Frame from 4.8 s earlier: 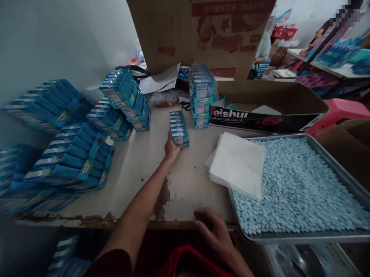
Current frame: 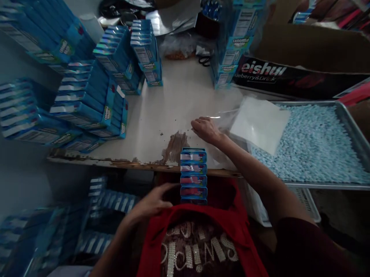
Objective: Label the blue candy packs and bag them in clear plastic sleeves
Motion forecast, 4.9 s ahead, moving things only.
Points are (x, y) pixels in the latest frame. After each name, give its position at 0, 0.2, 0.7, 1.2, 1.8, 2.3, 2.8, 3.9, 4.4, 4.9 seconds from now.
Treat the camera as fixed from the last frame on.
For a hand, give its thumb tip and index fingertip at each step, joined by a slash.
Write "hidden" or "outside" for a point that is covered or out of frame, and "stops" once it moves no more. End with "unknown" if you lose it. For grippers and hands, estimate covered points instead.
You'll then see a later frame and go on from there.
bundle of blue candy packs: (194, 175) (194, 175) (194, 175) (194, 175) (191, 171) (190, 170) (192, 172) (191, 169) (198, 166) (200, 171)
clear plastic sleeve: (223, 112) (199, 108) (192, 121) (191, 125) (187, 121) (188, 120) (186, 125) (196, 126) (199, 142) (198, 147)
left hand: (177, 194)/(180, 181) (180, 138)/(177, 129) (179, 131)/(180, 136) (179, 141)/(177, 148) (174, 149)/(177, 153) (178, 157)/(173, 156) (179, 163)/(180, 161) (192, 158)/(193, 159) unknown
right hand: (194, 126)/(193, 128) (189, 128)/(188, 129) (194, 134)/(195, 135) (207, 143)/(204, 145) (206, 153)/(201, 153) (207, 163)/(204, 161) (207, 169)/(201, 167) (210, 164)/(205, 155) (211, 165)/(208, 148) (214, 172)/(206, 159)

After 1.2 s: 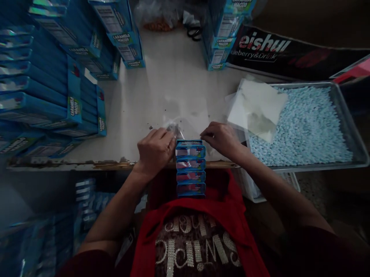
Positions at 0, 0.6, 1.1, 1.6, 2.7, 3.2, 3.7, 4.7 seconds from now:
bundle of blue candy packs: (191, 168) (188, 168) (187, 165) (189, 168) (189, 165) (196, 161) (198, 166) (201, 167)
clear plastic sleeve: (185, 117) (180, 113) (181, 111) (179, 117) (191, 118) (196, 135) (194, 142) (201, 143)
left hand: (172, 136)/(171, 144) (167, 147)/(172, 152) (173, 153)/(167, 152) (175, 160)/(176, 157) (190, 155)/(189, 154) unknown
right hand: (204, 136)/(200, 138) (205, 148)/(199, 148) (206, 158)/(202, 156) (206, 164)/(200, 164) (209, 159)/(203, 148) (211, 160)/(206, 141) (214, 167)/(204, 153) (217, 181)/(211, 158)

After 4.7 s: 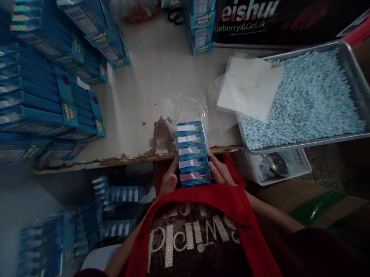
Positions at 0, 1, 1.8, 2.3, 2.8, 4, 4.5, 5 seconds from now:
bundle of blue candy packs: (193, 154) (183, 132) (179, 133) (180, 133) (181, 134) (175, 133) (177, 132) (178, 132)
clear plastic sleeve: (188, 131) (181, 123) (178, 129) (178, 127) (179, 129) (174, 129) (176, 129) (178, 131)
right hand: (207, 165)/(202, 145) (192, 160)/(189, 143) (192, 147)/(190, 145) (201, 158)/(203, 135) (194, 162)/(190, 147) (176, 172)/(165, 156) (197, 168)/(208, 129) (193, 157)/(190, 149)

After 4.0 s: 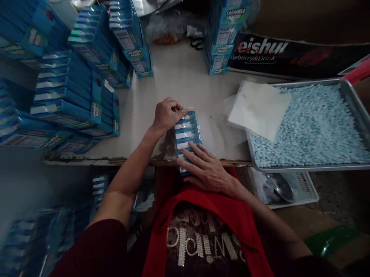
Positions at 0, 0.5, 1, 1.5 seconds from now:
left hand: (188, 110)/(181, 110) (153, 124)/(153, 125) (189, 167)/(187, 160) (187, 166)/(188, 164)
right hand: (185, 179)/(177, 161) (207, 177)/(221, 141) (200, 167)/(198, 158) (201, 163)/(202, 166)

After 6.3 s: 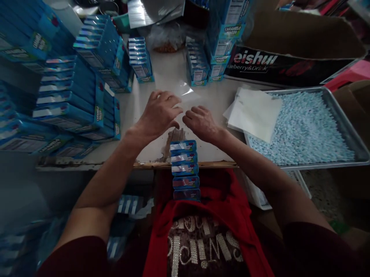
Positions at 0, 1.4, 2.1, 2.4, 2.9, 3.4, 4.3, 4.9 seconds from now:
bundle of blue candy packs: (185, 171) (185, 171) (187, 166) (184, 166) (187, 165) (190, 164) (186, 164) (179, 166)
clear plastic sleeve: (185, 95) (173, 114) (178, 119) (175, 117) (181, 120) (179, 119) (176, 116) (173, 116)
left hand: (182, 115)/(180, 111) (162, 136)/(166, 138) (169, 148)/(172, 145) (167, 156)/(166, 154) (171, 140)/(161, 138) (170, 143)/(168, 137) (168, 140)/(169, 139) (168, 146)/(169, 149)

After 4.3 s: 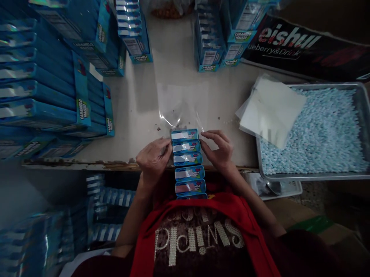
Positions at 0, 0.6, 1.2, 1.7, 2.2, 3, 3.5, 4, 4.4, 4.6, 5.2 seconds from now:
bundle of blue candy packs: (188, 164) (185, 164) (187, 164) (191, 164) (197, 176) (194, 174) (196, 166) (198, 141) (198, 145) (198, 143) (194, 143)
clear plastic sleeve: (180, 115) (177, 114) (175, 115) (178, 126) (192, 140) (192, 146) (196, 159) (200, 135) (198, 142) (198, 142) (195, 143)
left hand: (170, 143)/(171, 143) (170, 152)/(171, 154) (175, 146)/(166, 140) (171, 158)/(176, 140) (177, 184)/(186, 163) (176, 189)/(181, 165) (188, 207)/(183, 174) (195, 173)/(186, 149) (193, 178)/(187, 164) (192, 176)/(187, 166) (195, 177)/(186, 162)
right hand: (202, 140)/(200, 136) (201, 149)/(204, 138) (200, 148)/(202, 143) (199, 153)/(193, 147) (210, 178)/(202, 166) (214, 190)/(203, 170) (210, 206)/(206, 178) (198, 174)/(202, 154) (205, 179)/(205, 169) (205, 177)/(206, 170) (201, 177)/(201, 165)

